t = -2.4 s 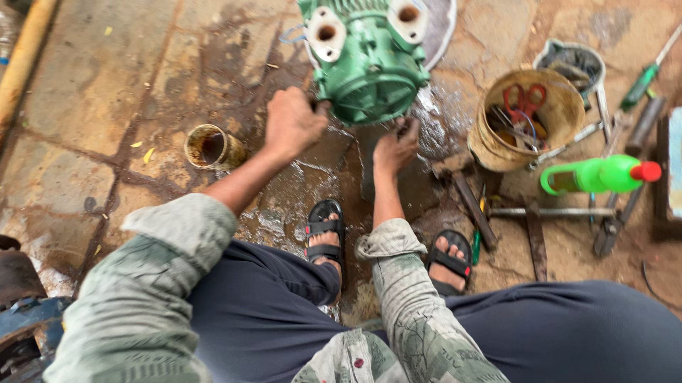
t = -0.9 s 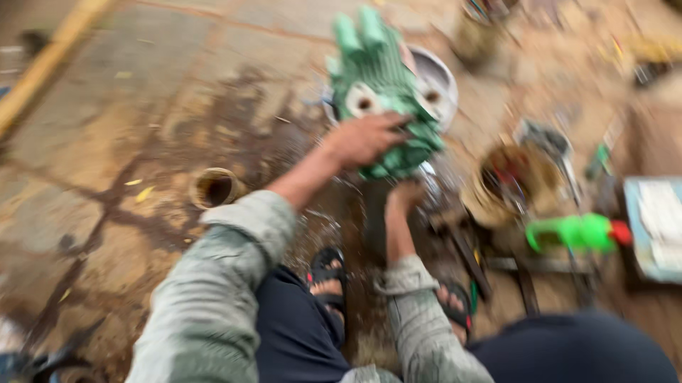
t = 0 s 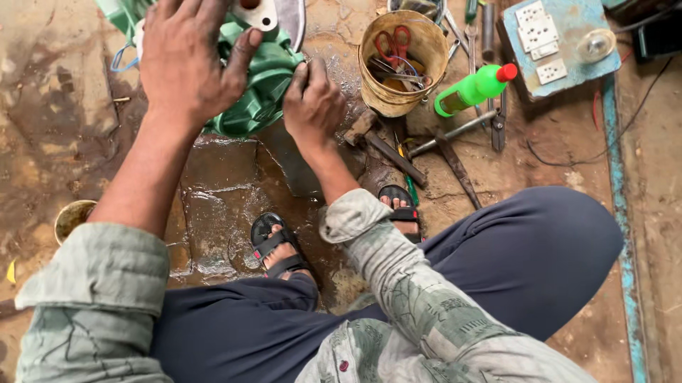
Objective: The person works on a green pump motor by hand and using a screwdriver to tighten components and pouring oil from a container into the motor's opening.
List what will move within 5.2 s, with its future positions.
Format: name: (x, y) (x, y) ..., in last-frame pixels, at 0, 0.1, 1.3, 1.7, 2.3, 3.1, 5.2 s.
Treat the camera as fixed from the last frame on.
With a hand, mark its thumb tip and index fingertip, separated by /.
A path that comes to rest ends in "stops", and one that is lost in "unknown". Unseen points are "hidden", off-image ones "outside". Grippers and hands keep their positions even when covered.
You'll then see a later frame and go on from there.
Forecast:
green pump motor: (218, 48) (218, 48) (196, 29) (188, 20) (191, 2) (195, 38) (227, 59)
red-handled scissors: (393, 50) (393, 50) (393, 50) (393, 50) (386, 80) (389, 71) (389, 71)
left hand: (247, 39)/(234, 10) (242, 40)/(237, 12) (241, 25)/(227, 3) (242, 25)/outside (250, 10)/outside (247, 31)/outside (264, 47)/(232, 13)
right hand: (302, 63)/(304, 72) (301, 66)/(312, 68) (304, 61)/(298, 81) (407, 58)/(416, 56) (394, 74)/(394, 73) (349, 51)/(348, 42) (262, 147)/(262, 148)

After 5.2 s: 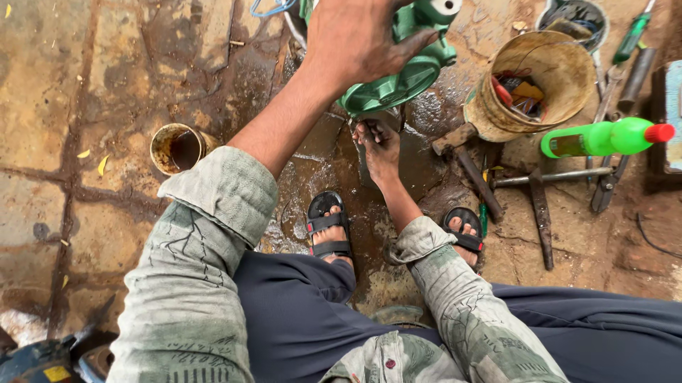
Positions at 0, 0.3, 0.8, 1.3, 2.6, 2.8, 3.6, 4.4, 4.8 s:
green pump motor: (378, 32) (384, 32) outside (350, 5) (379, 20) (379, 20) (373, 24) (374, 17) (372, 10)
steel ring spanner: (362, 136) (352, 140) (339, 140) (353, 172) (350, 150) (336, 118) (334, 124) (321, 141) (343, 131)
left hand: (429, 34)/outside (435, 35)/outside (437, 36)/outside (450, 47)/outside (359, 124)/(352, 122) (341, 115)/(333, 117) (341, 103)/(343, 108) (338, 129)/(338, 132) (346, 108)/(351, 125)
right hand: (358, 126)/(357, 127) (355, 127)/(354, 125) (358, 124)/(352, 123) (368, 138)/(362, 138) (355, 142)/(343, 151) (365, 136)/(371, 134) (406, 2)/outside (402, 7)/(413, 2) (400, 11)/(415, 2)

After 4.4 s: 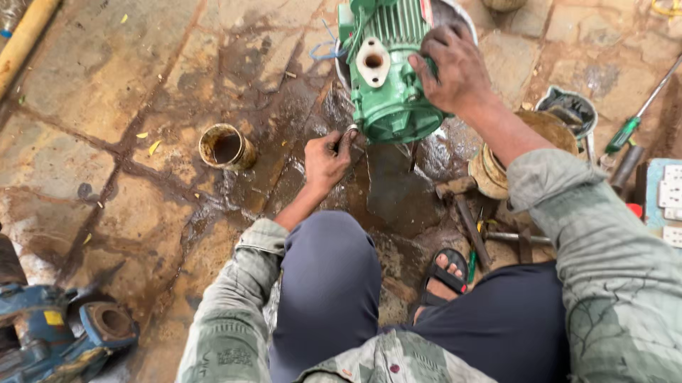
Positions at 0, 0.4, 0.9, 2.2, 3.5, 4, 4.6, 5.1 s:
green pump motor: (396, 59) (396, 53) (380, 51) (386, 52) (393, 60) (403, 54) (415, 50) (420, 47)
steel ring spanner: (337, 144) (357, 144) (354, 139) (377, 150) (461, 155) (440, 163) (436, 166) (439, 172)
left hand: (353, 136)/(352, 140) (363, 126)/(364, 142) (360, 122)/(361, 143) (381, 141)/(383, 145) (414, 66)/(395, 65) (417, 69)/(401, 66) (424, 66)/(407, 61) (426, 69)/(410, 62)
right hand: (417, 56)/(427, 56) (415, 59)/(428, 56) (410, 56)/(420, 53) (398, 149)/(400, 140) (427, 152)/(440, 145) (425, 150)/(431, 153) (430, 151)/(430, 157) (428, 153)/(425, 158)

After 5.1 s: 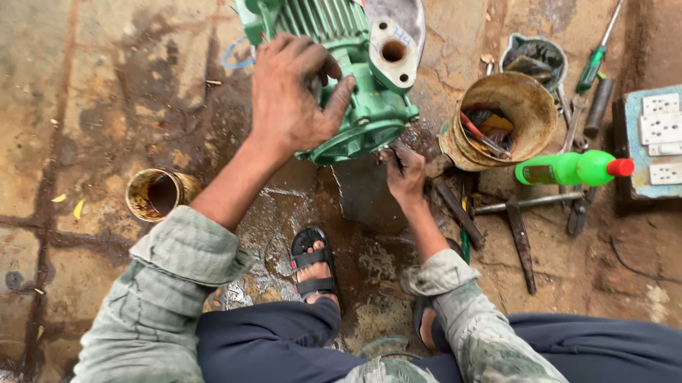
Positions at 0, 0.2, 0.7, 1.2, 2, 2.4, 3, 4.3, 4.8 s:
green pump motor: (332, 62) (337, 62) (341, 54) (346, 54) (329, 80) (331, 74) (339, 48) (363, 77) (357, 80)
steel ring spanner: (403, 165) (400, 166) (417, 149) (417, 151) (341, 182) (338, 178) (331, 180) (433, 149) (477, 129)
left hand: (349, 82)/(327, 78) (344, 80)/(327, 78) (353, 81)/(333, 73) (353, 83)/(333, 79) (336, 76)/(317, 80) (342, 82)/(326, 81) (350, 81)/(337, 76) (364, 88)/(352, 84) (364, 90)/(351, 87)
right hand: (385, 147)/(384, 151) (382, 146)/(381, 150) (388, 144)/(400, 138) (385, 145)/(394, 150) (331, 169)/(326, 170) (328, 166)/(325, 169) (333, 167)/(330, 173) (425, 141)/(416, 138) (437, 126)/(450, 120)

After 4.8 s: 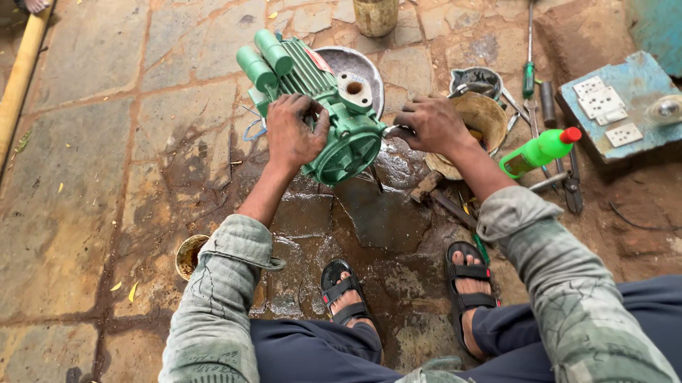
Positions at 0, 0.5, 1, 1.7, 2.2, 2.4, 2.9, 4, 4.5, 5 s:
green pump motor: (318, 106) (303, 103) (303, 103) (306, 107) (301, 103) (300, 103) (297, 99) (294, 116) (288, 114) (301, 122)
steel ring spanner: (421, 128) (419, 115) (411, 127) (404, 130) (378, 99) (379, 95) (364, 113) (377, 109) (378, 111) (384, 119)
left hand: (325, 114)/(317, 115) (317, 111)/(309, 115) (314, 107)/(306, 111) (314, 115)/(308, 115) (319, 110)/(312, 109) (318, 110)/(309, 109) (311, 106)/(306, 108) (340, 159)/(319, 124) (331, 157)/(319, 127) (336, 155)/(322, 127)
right hand: (391, 133)/(400, 127) (385, 137)/(394, 131) (385, 128)/(390, 122) (374, 132)/(382, 131) (350, 127)/(360, 122) (346, 128)/(359, 115) (354, 119)/(373, 115) (358, 142)/(348, 130) (362, 138)/(366, 127) (361, 141)/(375, 130)

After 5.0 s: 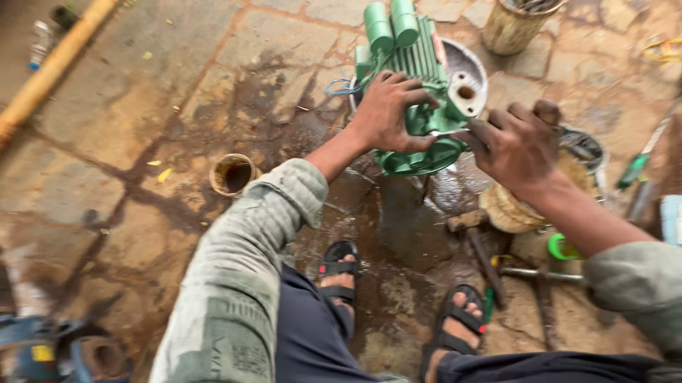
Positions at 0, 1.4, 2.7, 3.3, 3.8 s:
green pump motor: (413, 96) (413, 71) (420, 94) (421, 88) (414, 88)
steel ring spanner: (492, 130) (492, 115) (522, 86) (461, 79) (467, 85)
left hand: (429, 141)/(429, 110) (426, 131)/(430, 91) (440, 124)/(450, 99) (412, 117)/(437, 96) (406, 117)/(431, 102)
right hand: (459, 140)/(477, 137) (471, 119)/(473, 116) (516, 80)/(514, 96) (461, 63)/(462, 60) (464, 81)/(471, 78)

